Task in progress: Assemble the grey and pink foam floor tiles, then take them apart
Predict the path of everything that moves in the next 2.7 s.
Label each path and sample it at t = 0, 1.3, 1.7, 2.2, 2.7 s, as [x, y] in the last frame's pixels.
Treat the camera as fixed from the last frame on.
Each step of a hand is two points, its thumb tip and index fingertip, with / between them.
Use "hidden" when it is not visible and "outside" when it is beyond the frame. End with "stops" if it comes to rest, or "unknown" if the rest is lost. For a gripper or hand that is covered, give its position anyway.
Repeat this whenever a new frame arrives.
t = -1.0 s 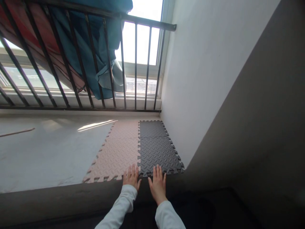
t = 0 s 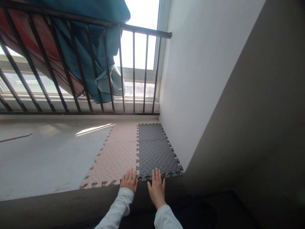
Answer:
pink foam floor tile: [114, 162] [114, 162] [114, 162] [114, 160] [103, 153]
left hand: [134, 179]/[136, 170] [134, 179]/[136, 172] [133, 178]/[135, 174] [131, 164]/[132, 164] [122, 139]/[120, 141]

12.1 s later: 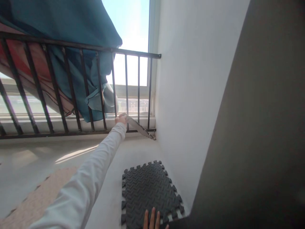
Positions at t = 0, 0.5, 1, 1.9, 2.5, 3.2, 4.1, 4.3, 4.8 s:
grey foam floor tile: [139, 127] [79, 149] [56, 197] [54, 196] stops
left hand: [127, 116]/[123, 113] [26, 157]/[13, 161] [7, 225]/[7, 226] [64, 219]/[63, 221] [52, 224]/[54, 224] [50, 226]/[51, 222] [55, 225]/[58, 215] [55, 224]/[58, 213] [51, 224]/[53, 213]

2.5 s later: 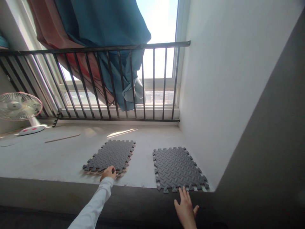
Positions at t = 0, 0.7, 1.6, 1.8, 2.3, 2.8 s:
grey foam floor tile: [112, 156] [111, 157] [111, 156] [112, 156] [111, 156] [99, 160]
left hand: [114, 171]/[114, 172] [113, 172]/[113, 171] [116, 172]/[115, 167] [116, 172]/[116, 167] [114, 171]/[113, 166] [102, 174]/[102, 169]

